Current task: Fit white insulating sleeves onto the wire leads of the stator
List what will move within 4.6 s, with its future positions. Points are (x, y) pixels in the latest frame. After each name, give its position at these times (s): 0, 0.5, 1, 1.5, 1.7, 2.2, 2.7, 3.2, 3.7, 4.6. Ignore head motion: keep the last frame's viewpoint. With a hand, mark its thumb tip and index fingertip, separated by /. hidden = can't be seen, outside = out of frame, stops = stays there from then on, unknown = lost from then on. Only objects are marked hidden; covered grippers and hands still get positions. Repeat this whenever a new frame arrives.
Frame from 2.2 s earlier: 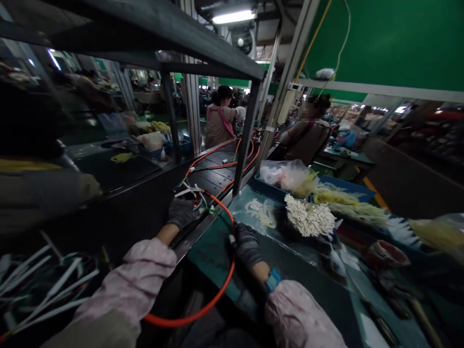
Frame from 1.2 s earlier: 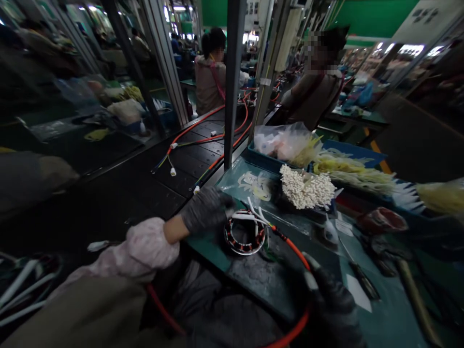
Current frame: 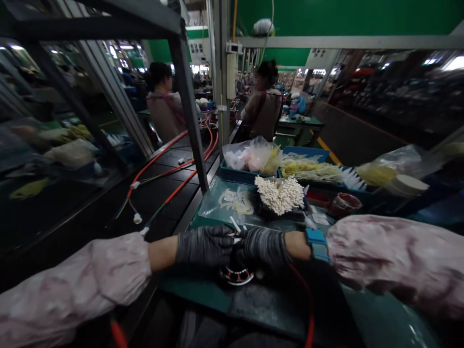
stator with white-sleeved leads and orange cable: (236, 261) (235, 260) (242, 256) (243, 257) (247, 257) (250, 257) (240, 253) stops
curved green circuit board: hidden hidden hidden hidden (276, 289) (294, 289) (288, 238) (250, 259) (260, 258) (264, 255)
left hand: (229, 256)/(234, 259) (228, 257)/(225, 260) (242, 275)/(247, 267) (267, 275)/(271, 263) (266, 262)/(278, 261) (276, 273)/(280, 248) (254, 275)/(266, 258) (226, 207)/(224, 202) (222, 204)/(221, 203) (231, 276)/(245, 275)

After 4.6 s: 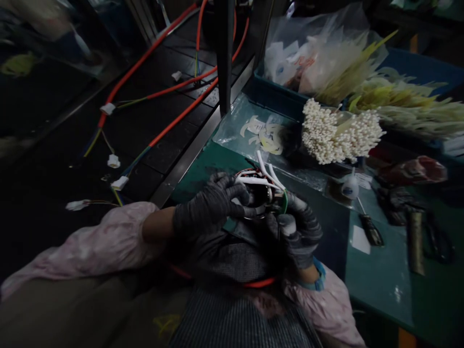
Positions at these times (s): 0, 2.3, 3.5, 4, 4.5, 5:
stator with white-sleeved leads and orange cable: (252, 194) (254, 220) (266, 223) (278, 222) (278, 220) (268, 199)
curved green circuit board: (285, 202) hidden (249, 233) (262, 237) (262, 236) (247, 201)
left hand: (238, 207)/(254, 210) (242, 231)/(260, 203) (266, 236)/(267, 202) (267, 236)/(289, 210) (268, 234)/(293, 207) (263, 211)/(273, 174)
right hand: (273, 212)/(280, 197) (244, 242)/(232, 234) (270, 239)/(273, 221) (277, 239)/(273, 224) (274, 237)/(269, 218) (271, 213)/(261, 202)

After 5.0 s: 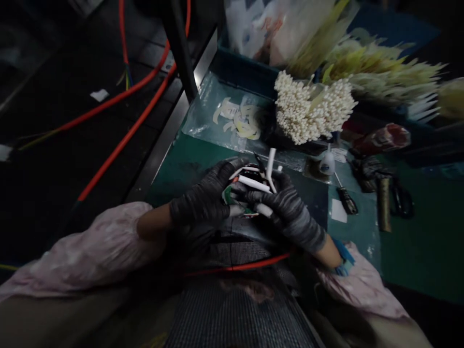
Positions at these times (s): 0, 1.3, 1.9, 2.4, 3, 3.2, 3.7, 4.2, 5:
stator with white-sleeved leads and orange cable: (248, 189) (243, 180) (243, 180) (240, 182) (239, 184) (241, 183) (236, 181) (241, 182) (241, 180)
curved green circuit board: (227, 194) (247, 193) (247, 194) (246, 194) (244, 195) (246, 196) (245, 196) (244, 196) (254, 186)
white cable tie: hidden hidden (247, 213) (247, 206) (247, 196) (248, 194) hidden hidden (269, 173)
left hand: (244, 203)/(249, 163) (241, 202)/(242, 197) (244, 202)/(241, 198) (246, 201)/(253, 194) (246, 204)/(249, 195) (244, 203)/(247, 199) (245, 203)/(246, 199) (223, 192)/(239, 199) (235, 200)/(229, 193)
right hand: (253, 203)/(242, 194) (381, 170)/(394, 171) (257, 224)/(251, 216) (250, 187)/(244, 188) (247, 211)/(241, 208) (247, 211)/(246, 202) (245, 172)/(234, 177) (245, 176)/(241, 157) unknown

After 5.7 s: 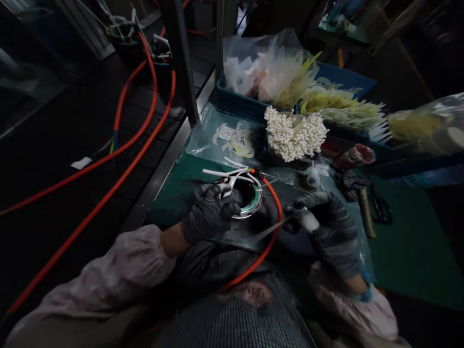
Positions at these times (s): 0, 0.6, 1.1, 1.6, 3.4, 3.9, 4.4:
stator with white-sleeved leads and orange cable: (241, 195) (243, 195) (236, 195) (240, 198) (239, 195) (250, 221) (247, 229)
curved green circuit board: (253, 201) (254, 202) hidden hidden (248, 203) (259, 229) (257, 235)
white cable tie: (268, 183) (268, 185) hidden hidden (261, 182) (286, 244) (272, 246)
white cable tie: (268, 230) (255, 236) (244, 197) (241, 213) (243, 225) (258, 263) (256, 269)
small white glue bottle: (313, 177) (313, 177) (313, 177) (313, 177) (302, 199) (268, 249) (273, 250)
left hand: (235, 215)/(232, 207) (241, 218)/(236, 210) (234, 211)/(238, 209) (238, 214)/(235, 211) (227, 186)/(231, 179) (238, 221)/(244, 199) (229, 226)/(241, 211)
right hand: (296, 212)/(306, 211) (276, 264)/(258, 252) (242, 202)/(235, 202) (251, 206)/(246, 203) (297, 204)/(297, 200) (264, 254)/(261, 238) (267, 249)/(262, 240)

